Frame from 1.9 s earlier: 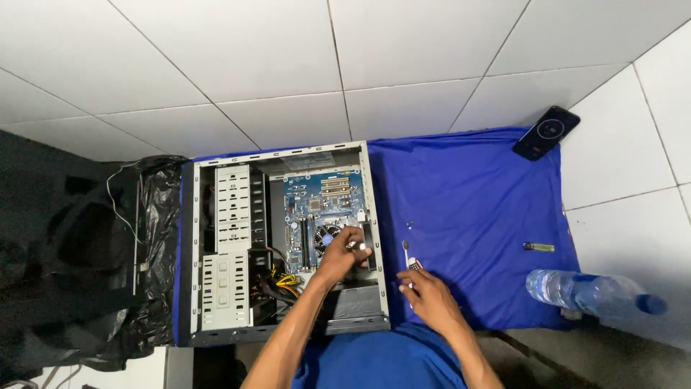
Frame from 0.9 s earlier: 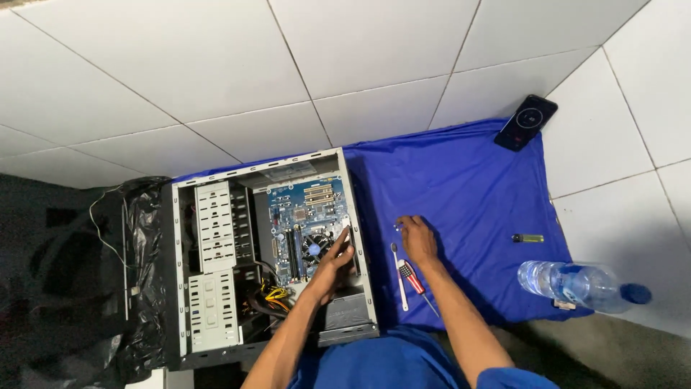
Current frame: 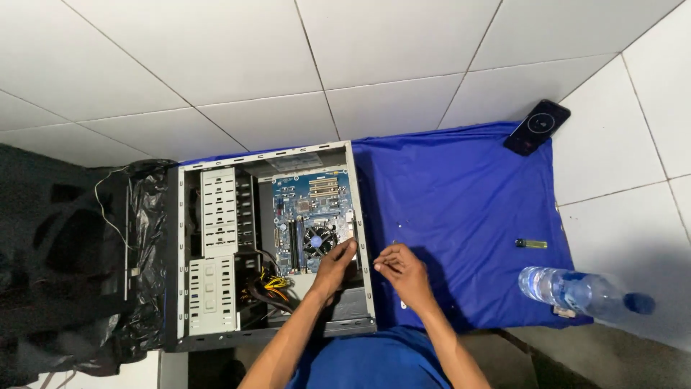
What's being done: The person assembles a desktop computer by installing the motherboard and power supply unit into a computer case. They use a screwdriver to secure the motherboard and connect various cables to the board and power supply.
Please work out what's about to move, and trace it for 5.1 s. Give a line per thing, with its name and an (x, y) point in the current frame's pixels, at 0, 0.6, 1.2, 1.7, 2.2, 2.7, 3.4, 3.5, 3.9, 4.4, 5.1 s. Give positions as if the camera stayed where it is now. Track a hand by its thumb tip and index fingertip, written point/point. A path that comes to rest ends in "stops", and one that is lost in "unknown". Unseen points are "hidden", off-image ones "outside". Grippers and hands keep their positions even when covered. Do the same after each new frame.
left hand: (356, 240)/(353, 240) (354, 240)/(353, 241) (363, 267)/(357, 250) (360, 264)/(356, 249) (362, 264)/(358, 250) (363, 266)/(356, 251) stops
right hand: (376, 267)/(382, 254) (373, 265)/(378, 256) (373, 266)/(371, 262) stops

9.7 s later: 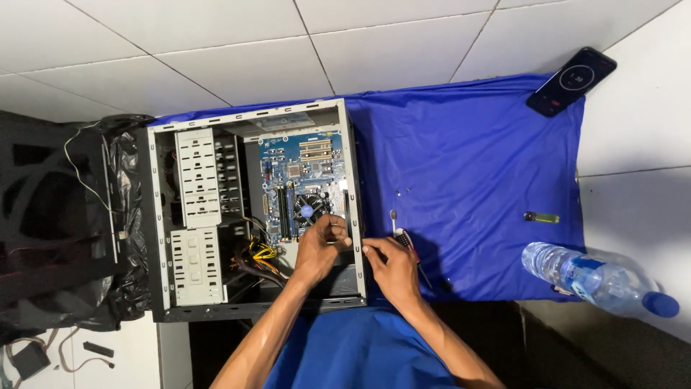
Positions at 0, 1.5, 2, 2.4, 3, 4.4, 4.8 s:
screwdriver with stars-and-stripes handle: (412, 253) (412, 253) (412, 253) (411, 253) (435, 221) (411, 231) (412, 235)
right hand: (367, 247)/(362, 243) (364, 246)/(363, 238) (368, 244)/(368, 234) (408, 262)/(418, 244) (426, 230)/(468, 193) (421, 223)/(433, 212) (422, 233)/(433, 223)

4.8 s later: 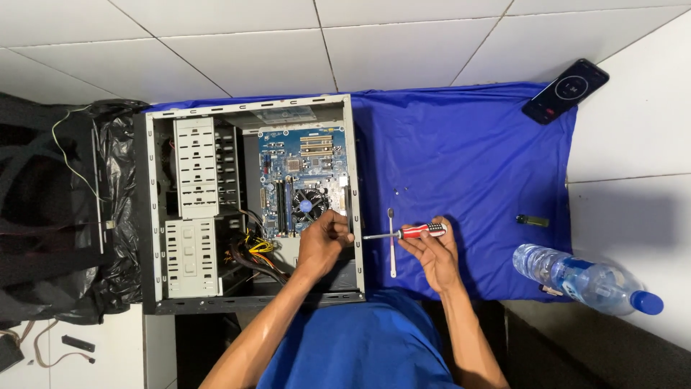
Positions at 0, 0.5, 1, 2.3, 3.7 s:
right hand: (423, 231)/(434, 221) (419, 233)/(422, 219) (422, 224)/(413, 225) (418, 243)/(427, 223) (417, 240)/(419, 234)

